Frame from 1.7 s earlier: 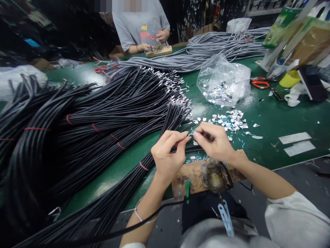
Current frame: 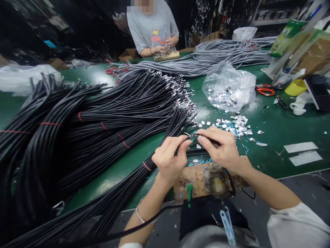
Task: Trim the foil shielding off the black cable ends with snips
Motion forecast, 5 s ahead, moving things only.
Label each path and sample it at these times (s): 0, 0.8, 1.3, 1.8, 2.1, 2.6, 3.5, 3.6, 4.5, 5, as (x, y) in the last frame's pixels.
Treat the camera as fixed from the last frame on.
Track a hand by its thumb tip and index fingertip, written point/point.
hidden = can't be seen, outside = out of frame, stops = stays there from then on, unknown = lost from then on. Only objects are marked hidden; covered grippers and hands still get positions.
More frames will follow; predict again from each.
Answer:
black thread snips: (209, 140) (216, 131) (248, 112) (221, 142) (217, 142) (213, 130) (216, 133) (213, 143) (209, 143) (209, 141)
black cable: (186, 139) (193, 142) (194, 144) (192, 139) (193, 139) (194, 144) (191, 145) (189, 144) (185, 143) (186, 141)
left hand: (187, 140)/(189, 138) (195, 142)/(197, 145) (194, 139)/(190, 156) (194, 141)/(198, 141) (195, 142)/(197, 141) (201, 146)/(200, 147) (193, 144)/(192, 148) (191, 143)/(192, 147) (188, 143)/(187, 145) (189, 143)/(188, 144)
right hand: (199, 138)/(194, 134) (197, 140)/(202, 141) (227, 114)/(221, 119) (204, 137)/(200, 136) (204, 140)/(200, 137) (199, 135)/(198, 139) (202, 133)/(201, 142) (200, 142)/(201, 146) (198, 142)/(190, 139) (198, 140)/(190, 139)

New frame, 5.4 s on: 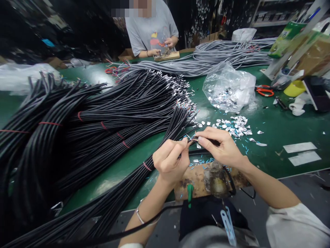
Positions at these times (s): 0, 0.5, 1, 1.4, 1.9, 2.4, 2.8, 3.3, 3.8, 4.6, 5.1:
black thread snips: (208, 141) (208, 141) (210, 140) (212, 139) (214, 131) (232, 129) (219, 139) (222, 139) (222, 142) (221, 140) (222, 138)
black cable: (188, 142) (188, 142) (188, 139) (189, 141) (195, 144) (197, 142) (199, 142) (194, 140) (194, 142) stops
left hand: (187, 142)/(189, 145) (186, 142)/(189, 146) (189, 141)/(190, 141) (188, 138)/(189, 155) (196, 142)/(197, 145) (198, 139)/(196, 154) (200, 141)/(200, 153) (195, 140)/(195, 143) (196, 143)/(195, 146) stops
right hand: (198, 139)/(191, 138) (198, 139)/(192, 139) (200, 137)/(194, 136) (199, 141)/(197, 139) (200, 141)/(200, 141) (225, 124)/(223, 128) (202, 136)/(206, 141) (204, 137)/(201, 137) (207, 139)/(203, 141) (202, 141)/(199, 141) (203, 140)/(201, 140)

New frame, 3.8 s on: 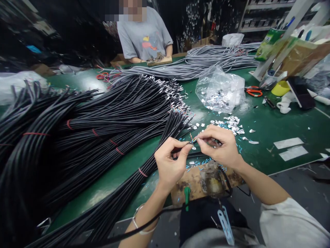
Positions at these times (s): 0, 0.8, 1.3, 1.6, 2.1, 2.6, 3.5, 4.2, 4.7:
black thread snips: (213, 143) (213, 140) (214, 139) (213, 149) (210, 136) (212, 136) (211, 140) (219, 132) (201, 147)
black cable: (188, 144) (188, 144) (189, 144) (188, 142) (185, 142) (185, 143) (187, 143) (185, 136) (189, 138)
left hand: (190, 145)/(189, 147) (190, 145)/(188, 149) (190, 146)/(190, 149) (189, 143)/(189, 147) (186, 144)/(186, 145) (186, 145)/(187, 148) (187, 146)/(187, 148) (183, 134)/(187, 135) (188, 138)/(188, 138)
right hand: (199, 140)/(196, 143) (196, 142)/(192, 143) (197, 141)/(194, 142) (199, 143)/(193, 141) (196, 138)/(191, 140) (195, 139)/(190, 133) (196, 142)/(191, 132) (207, 131)/(199, 122) (203, 147)/(199, 148)

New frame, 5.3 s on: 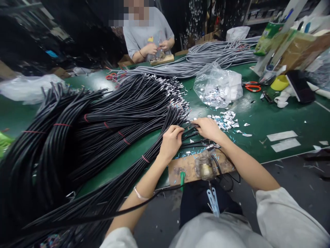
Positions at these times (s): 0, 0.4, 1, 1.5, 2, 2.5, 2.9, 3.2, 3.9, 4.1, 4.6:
black thread snips: (196, 125) (198, 118) (195, 123) (201, 124) (195, 135) (197, 127) (198, 127) (201, 124) (204, 128) (201, 121) (201, 125)
black cable: (185, 129) (180, 120) (171, 121) (182, 123) (182, 127) (181, 126) (181, 127) (184, 129) (183, 131) (178, 125) (183, 129)
left hand: (181, 131)/(185, 131) (179, 121)/(180, 121) (171, 120)/(174, 122) (184, 128)/(185, 120) (185, 129)/(185, 129) (183, 128)/(183, 128) (182, 127)/(183, 131) (185, 127)/(185, 132) (186, 127)/(182, 138) (179, 125)/(180, 131) (186, 128)/(186, 132)
right hand: (197, 126)/(192, 125) (196, 119)/(192, 118) (189, 122)/(182, 112) (190, 123)/(186, 121) (192, 131)/(183, 125) (187, 125)/(184, 123) (188, 126)/(186, 125) (188, 125)/(187, 122) (190, 134)/(184, 135) (197, 120)/(192, 120) (189, 125)/(187, 124)

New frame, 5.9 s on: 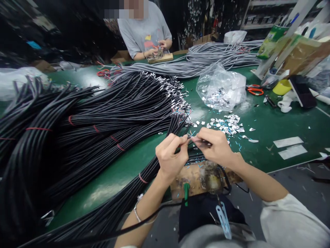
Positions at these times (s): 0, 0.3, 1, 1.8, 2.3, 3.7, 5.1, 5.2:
black thread snips: (205, 143) (204, 129) (203, 138) (208, 130) (207, 127) (207, 139) (209, 138) (212, 135)
black cable: (187, 139) (183, 138) (182, 138) (184, 135) (192, 138) (188, 145) (194, 140) (194, 142)
left hand: (186, 139)/(189, 143) (184, 138)/(184, 143) (183, 140)/(184, 143) (184, 134)/(187, 148) (193, 138)/(194, 141) (192, 138)/(191, 150) (196, 140)/(191, 146) (199, 144)/(192, 148)
right hand: (194, 139)/(199, 148) (197, 132)/(191, 126) (193, 137)/(185, 137) (197, 131)/(193, 130) (195, 134)/(197, 138) (194, 144)/(198, 146) (200, 136)/(196, 136) (198, 134)/(198, 137)

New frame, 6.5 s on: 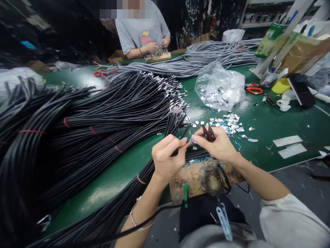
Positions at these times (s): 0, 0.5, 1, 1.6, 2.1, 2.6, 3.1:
black thread snips: (208, 134) (203, 139) (203, 139) (203, 138) (205, 137) (208, 134) (208, 137)
black cable: (186, 143) (182, 141) (182, 141) (183, 140) (182, 137) (187, 139) (187, 140)
right hand: (191, 139)/(195, 143) (193, 138)/(186, 137) (193, 138)/(187, 136) (193, 136)/(187, 136) (194, 135)/(188, 135) (192, 138)/(194, 133) (195, 139)/(195, 138)

